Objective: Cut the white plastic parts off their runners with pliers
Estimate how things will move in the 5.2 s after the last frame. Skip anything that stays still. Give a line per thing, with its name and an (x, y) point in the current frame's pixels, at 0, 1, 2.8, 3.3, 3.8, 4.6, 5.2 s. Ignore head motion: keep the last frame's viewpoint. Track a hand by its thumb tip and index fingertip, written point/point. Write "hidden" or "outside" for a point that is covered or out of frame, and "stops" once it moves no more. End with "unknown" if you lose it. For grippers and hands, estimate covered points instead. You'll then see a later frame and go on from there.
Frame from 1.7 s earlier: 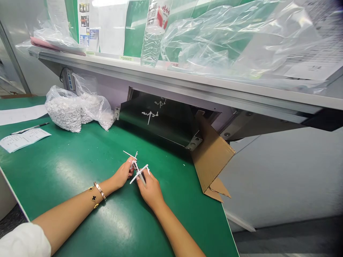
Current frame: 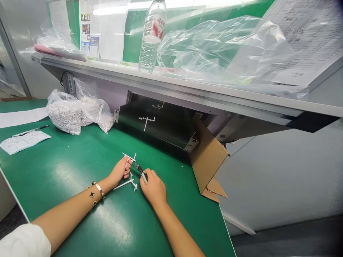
small cutting pliers: (142, 172) (136, 172) (206, 211) (216, 218) (221, 221) (169, 205) (173, 202)
white plastic runner: (147, 120) (151, 121) hidden hidden (140, 183) (150, 201) (152, 211)
left hand: (129, 154)/(130, 163) (138, 124)/(136, 120) unknown
right hand: (144, 178)/(144, 176) (139, 179)/(140, 174) (205, 222)/(209, 211) (213, 227)/(214, 217) (218, 233)/(216, 224) (154, 206)/(157, 203) (163, 208)/(159, 203)

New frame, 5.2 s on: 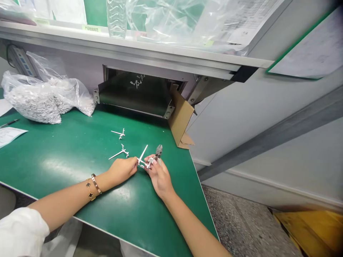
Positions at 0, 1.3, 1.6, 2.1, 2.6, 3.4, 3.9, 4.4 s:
small cutting pliers: (159, 155) (155, 158) (151, 159) (148, 161) (144, 168) (163, 168) (168, 168) (165, 162)
white plastic runner: (144, 160) (146, 163) (142, 162) (141, 164) (136, 169) (153, 173) (155, 170) (148, 168)
left hand: (135, 166)/(134, 166) (135, 163)/(137, 163) outside (103, 245)/(105, 245) outside (145, 166)/(140, 175) (143, 166)/(139, 171) (140, 161)/(135, 167)
right hand: (152, 161)/(149, 159) (149, 164)/(149, 162) (145, 165)/(145, 163) (143, 165)/(144, 165) (142, 173)/(141, 171) (160, 169)/(155, 163) (162, 162)/(161, 161) (155, 166)/(156, 166)

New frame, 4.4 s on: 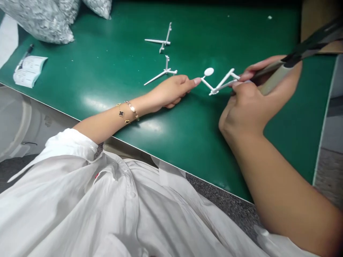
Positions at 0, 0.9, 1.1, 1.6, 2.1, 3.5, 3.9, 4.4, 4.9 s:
small cutting pliers: (292, 59) (335, 50) outside outside (252, 63) (216, 84) (208, 89) (210, 84) (212, 85)
white plastic runner: (217, 87) (222, 81) (223, 84) (222, 78) (208, 68) (214, 82) (203, 84) (199, 83) (194, 74)
left hand: (201, 76)/(187, 89) (200, 75)/(187, 88) (201, 75)/(189, 88) (201, 66)/(188, 85) (191, 45)/(181, 72) (199, 59)/(188, 81) (198, 61)/(187, 81) (185, 64)/(182, 76) (179, 55)/(179, 65)
right hand: (236, 82)/(249, 76) (246, 77)/(274, 65) (251, 75)/(284, 63) (253, 73)/(277, 64) (256, 67)/(228, 70) (210, 89)/(202, 81) (204, 90)/(198, 90) (212, 89)/(209, 81) (210, 87)/(209, 82)

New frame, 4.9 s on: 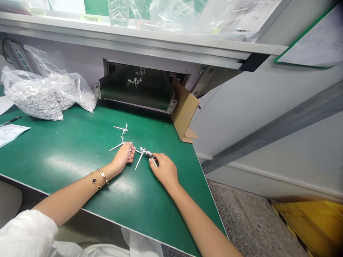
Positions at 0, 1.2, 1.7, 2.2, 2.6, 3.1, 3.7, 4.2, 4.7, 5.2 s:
white plastic runner: (141, 153) (142, 140) (141, 139) (139, 141) (137, 142) (127, 135) (127, 134) (126, 131) (147, 141) (147, 145)
small white plastic parts: hidden hidden hidden hidden hidden (131, 155) (122, 145) (123, 142) hidden hidden
left hand: (133, 143)/(134, 147) (138, 143)/(136, 148) (141, 147)/(139, 151) (142, 147)/(142, 151) (141, 148)/(139, 153) (135, 147)/(133, 153) (124, 132)/(123, 141) (126, 136)/(124, 139) (138, 145)/(137, 153) (140, 149)/(135, 155)
right hand: (152, 159)/(151, 155) (150, 160)/(149, 157) (148, 159)/(147, 156) (148, 160)/(146, 156) (147, 160)/(145, 157) (149, 160)/(147, 159) (148, 160)/(146, 159) (147, 161)/(145, 159) (149, 160)/(147, 158) (148, 161)/(146, 156)

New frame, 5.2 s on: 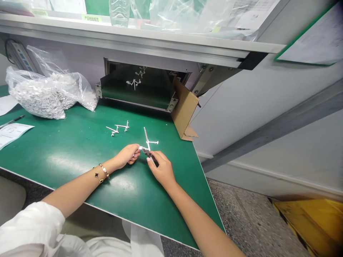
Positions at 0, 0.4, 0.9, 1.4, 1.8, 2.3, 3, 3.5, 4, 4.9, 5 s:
small cutting pliers: (150, 156) (151, 157) (150, 158) (150, 158) (149, 157) (149, 157) (148, 158) (151, 152) (150, 152) (142, 159) (141, 161)
small white plastic parts: hidden hidden hidden (138, 152) (138, 151) (138, 152) (138, 150) (133, 150) (133, 148) (127, 146) (126, 145)
left hand: (141, 147)/(136, 152) (142, 146)/(136, 154) (141, 147)/(136, 155) (141, 146)/(136, 155) (142, 146)/(137, 155) (141, 146)/(137, 154) (140, 145)/(136, 153) (136, 146)/(140, 146) (136, 145)/(139, 142) (129, 138)/(131, 137) (128, 136)/(129, 138)
right hand: (149, 158)/(147, 153) (149, 159)/(147, 154) (148, 159)/(146, 156) (149, 159)/(148, 156) (148, 159)/(147, 155) (148, 159)/(146, 154) (148, 159)/(147, 157) (150, 155)/(151, 148) (150, 155)/(150, 145) (145, 163)/(140, 155) (144, 164)/(140, 156)

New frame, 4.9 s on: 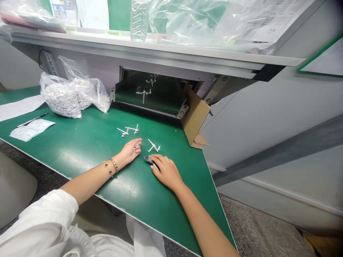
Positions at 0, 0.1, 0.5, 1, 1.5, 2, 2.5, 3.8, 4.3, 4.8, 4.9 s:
small cutting pliers: (150, 161) (149, 163) (153, 144) (139, 105) (141, 124) (162, 163) (163, 163) (160, 164) stops
white plastic runner: (144, 94) (144, 94) (144, 94) (141, 96) (134, 116) (157, 158) (160, 159) (162, 145) (164, 148) stops
left hand: (139, 140)/(140, 139) (137, 138)/(138, 140) (122, 123)/(123, 132) (115, 120)/(115, 128) (127, 124)/(129, 125) (154, 160)/(149, 156) (151, 154)/(146, 152) (154, 145)/(148, 154) stops
right hand: (152, 166)/(149, 157) (152, 167)/(148, 158) (153, 146)/(153, 146) (139, 108)/(141, 101) (138, 126)/(138, 122) (160, 162)/(158, 157) (164, 164)/(158, 159) (157, 167)/(159, 162) stops

